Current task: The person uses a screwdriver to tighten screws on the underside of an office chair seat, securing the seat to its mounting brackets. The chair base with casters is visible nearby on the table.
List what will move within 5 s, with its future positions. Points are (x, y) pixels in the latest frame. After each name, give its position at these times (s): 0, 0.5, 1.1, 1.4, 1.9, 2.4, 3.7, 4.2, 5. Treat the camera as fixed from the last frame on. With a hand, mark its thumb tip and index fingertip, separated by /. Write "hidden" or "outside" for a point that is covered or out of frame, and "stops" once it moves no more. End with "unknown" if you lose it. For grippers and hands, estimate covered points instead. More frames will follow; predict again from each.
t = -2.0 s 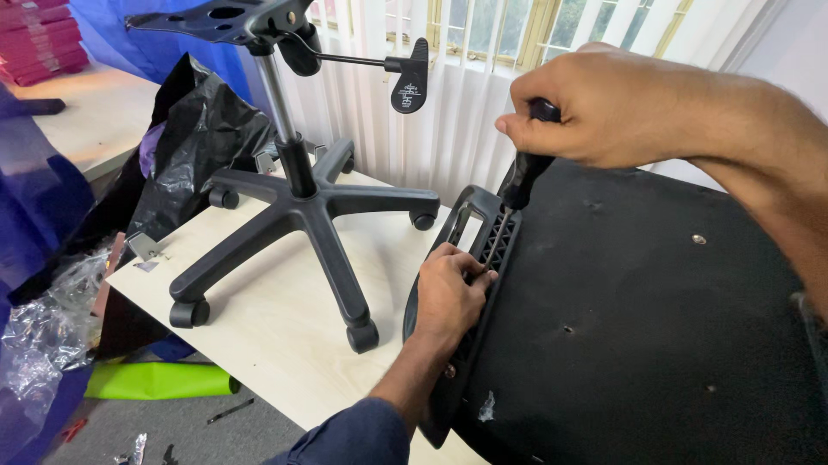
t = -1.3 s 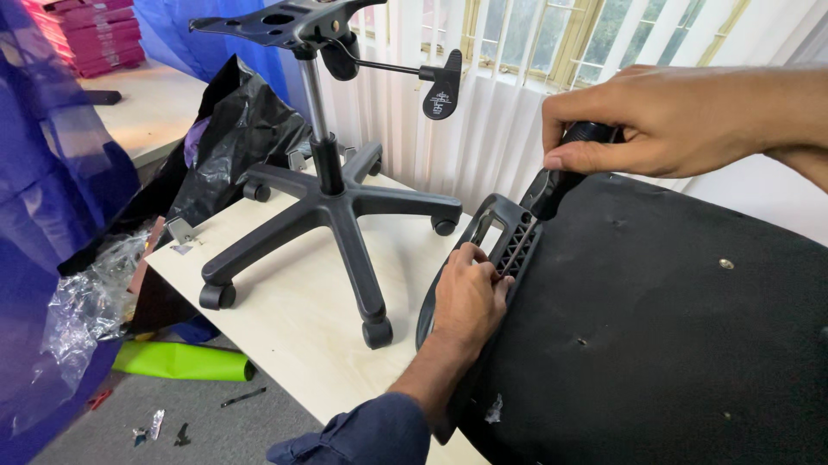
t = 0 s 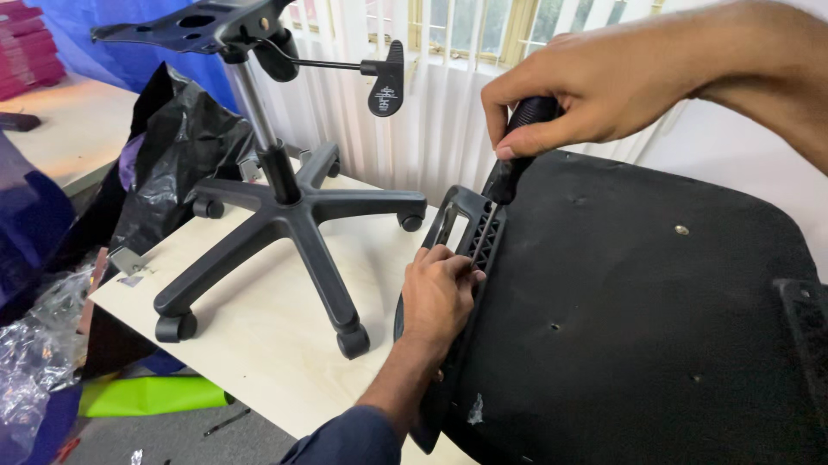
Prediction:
black-handled screwdriver: (503, 185) (504, 185) (500, 189) (494, 201) (504, 192) (500, 196) (511, 193) (496, 189) (512, 181)
left hand: (478, 272)/(474, 270) (489, 286)/(466, 262) (482, 275)/(477, 271) (481, 278)/(475, 273) (479, 276)/(475, 271) (471, 274)/(474, 269) (478, 274)/(475, 265) stops
right hand: (502, 156)/(517, 153) (516, 177)/(511, 163) (476, 159)/(519, 138) (478, 193)/(502, 174) (511, 183)/(526, 162) (505, 179)/(523, 142) (493, 140)/(537, 109) (485, 137)/(514, 120) (536, 161)/(533, 149)

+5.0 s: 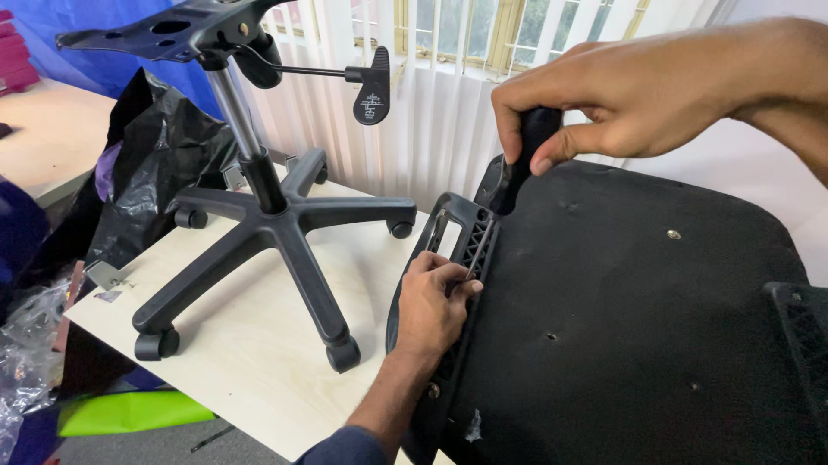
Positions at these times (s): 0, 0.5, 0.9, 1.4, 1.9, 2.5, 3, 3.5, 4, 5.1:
black-handled screwdriver: (507, 192) (492, 202) (495, 198) (490, 202) (509, 191) (496, 196) (499, 203) (498, 198) (490, 189) (512, 198)
left hand: (478, 285)/(469, 278) (475, 285)/(467, 280) (476, 285)/(467, 282) (479, 286)/(461, 286) (481, 284)/(465, 286) (480, 285)/(460, 294) stops
right hand: (531, 172)/(528, 160) (496, 211)/(472, 167) (485, 185)/(507, 157) (531, 179)/(513, 179) (507, 134)/(533, 115) (504, 182)/(500, 161) (487, 164)/(517, 145) (498, 173)/(514, 155) (484, 153)/(493, 112) (533, 192)/(521, 170)

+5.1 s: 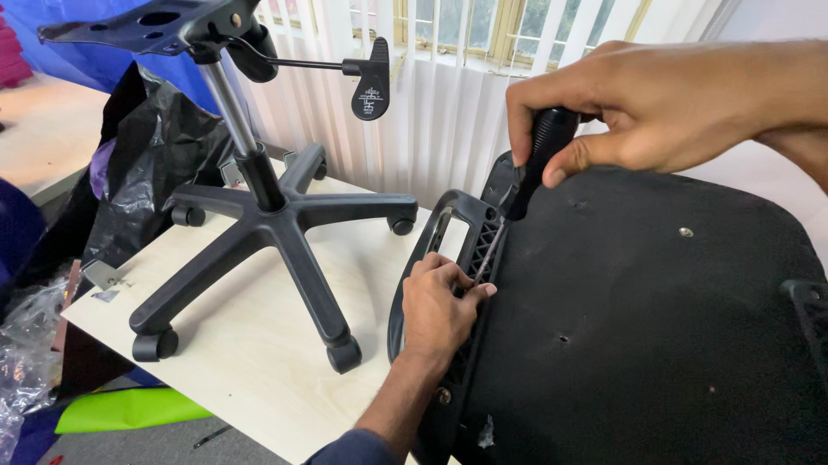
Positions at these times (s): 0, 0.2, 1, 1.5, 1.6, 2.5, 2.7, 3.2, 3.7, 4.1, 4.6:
black-handled screwdriver: (521, 196) (510, 200) (512, 201) (510, 196) (513, 195) (516, 202) (515, 214) (516, 192) (517, 188) (547, 194) (549, 204)
left hand: (493, 291)/(469, 294) (491, 292)/(468, 296) (490, 290)/(469, 294) (489, 286)/(468, 292) (489, 285)/(470, 289) (489, 287)/(469, 294) (490, 290)/(467, 296) (490, 286)/(468, 288) (490, 287)/(469, 288) (503, 302)/(457, 268) (496, 292)/(479, 288)
right hand: (543, 191)/(530, 168) (541, 183)/(525, 166) (507, 166)/(533, 152) (532, 179)/(537, 160) (544, 177)/(540, 158) (519, 177)/(537, 158) (551, 200)/(551, 193) (520, 148)/(526, 93) (518, 141)/(525, 96) (553, 143)/(620, 123) (556, 171)/(603, 140)

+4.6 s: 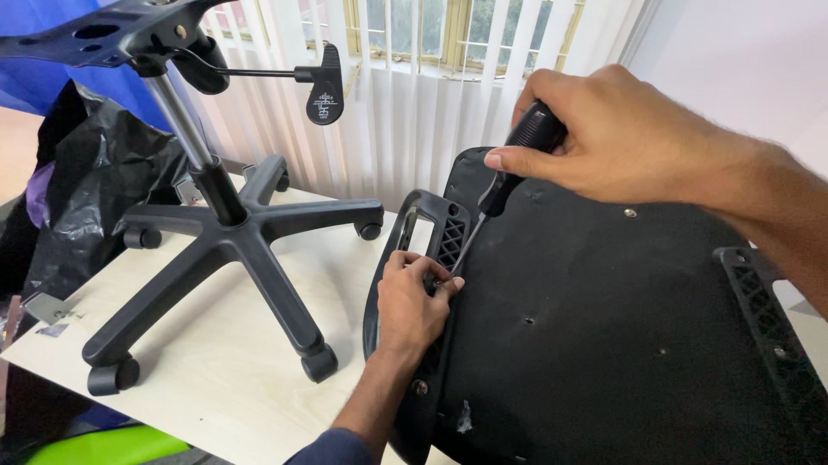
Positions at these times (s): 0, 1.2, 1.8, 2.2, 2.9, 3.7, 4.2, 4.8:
black-handled screwdriver: (497, 194) (486, 194) (481, 194) (490, 197) (472, 201) (460, 204) (463, 189) (461, 194)
left hand: (460, 284)/(444, 282) (466, 296)/(435, 264) (460, 296)/(437, 295) (460, 292)/(437, 290) (439, 279)/(432, 281) (441, 276)/(432, 277) stops
right hand: (499, 162)/(539, 131) (478, 146)/(543, 124) (472, 148)/(507, 113) (494, 171)/(502, 141) (460, 163)/(490, 142) (452, 169)/(496, 132) (460, 159)/(479, 142) (462, 154)/(504, 115)

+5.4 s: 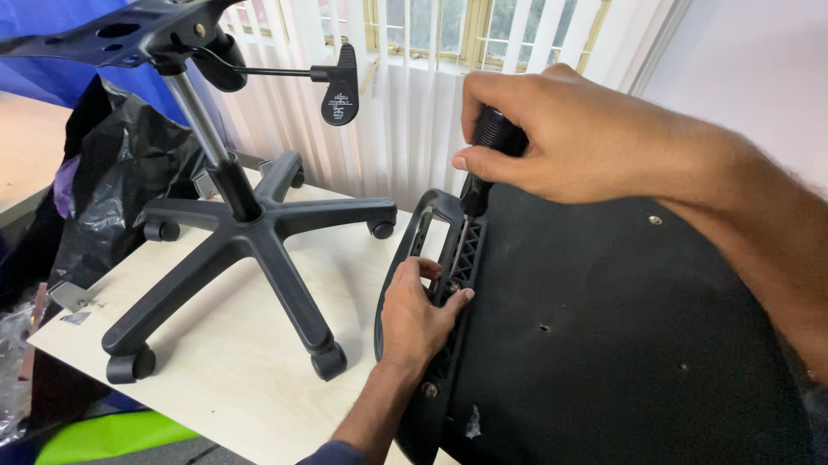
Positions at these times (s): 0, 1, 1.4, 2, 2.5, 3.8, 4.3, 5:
left hand: (467, 291)/(435, 275) (464, 292)/(452, 285) (459, 287)/(451, 283) (457, 288)/(452, 281) (458, 290)/(455, 281) (459, 289)/(450, 285) (462, 290)/(449, 289) (465, 278)/(461, 271)
right hand: (464, 162)/(475, 142) (469, 158)/(491, 135) (467, 168)/(490, 142) (474, 157)/(491, 141) (473, 170)/(488, 149) (456, 162)/(477, 142) (482, 190)/(486, 175) (534, 169)/(532, 169)

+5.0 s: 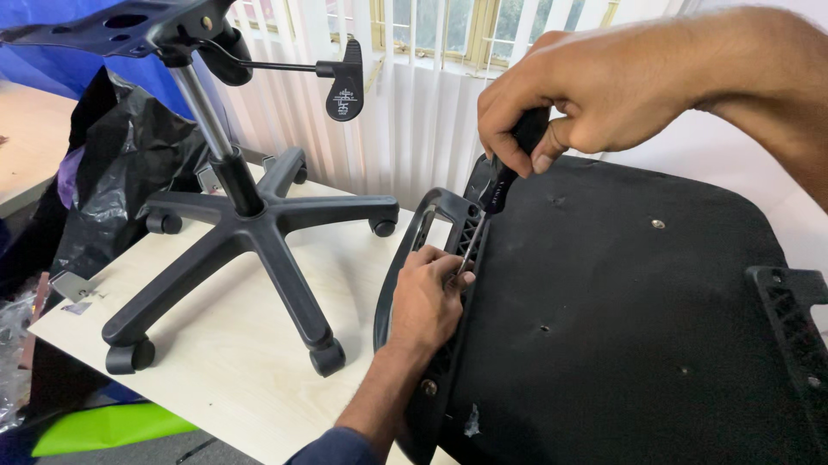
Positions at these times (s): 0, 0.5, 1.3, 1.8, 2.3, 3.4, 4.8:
right hand: (544, 166)/(542, 166) (496, 172)/(495, 111) (476, 167)/(478, 132) (487, 168)/(486, 138) (483, 163)/(501, 149) (471, 153)/(482, 111) (498, 176)/(486, 152)

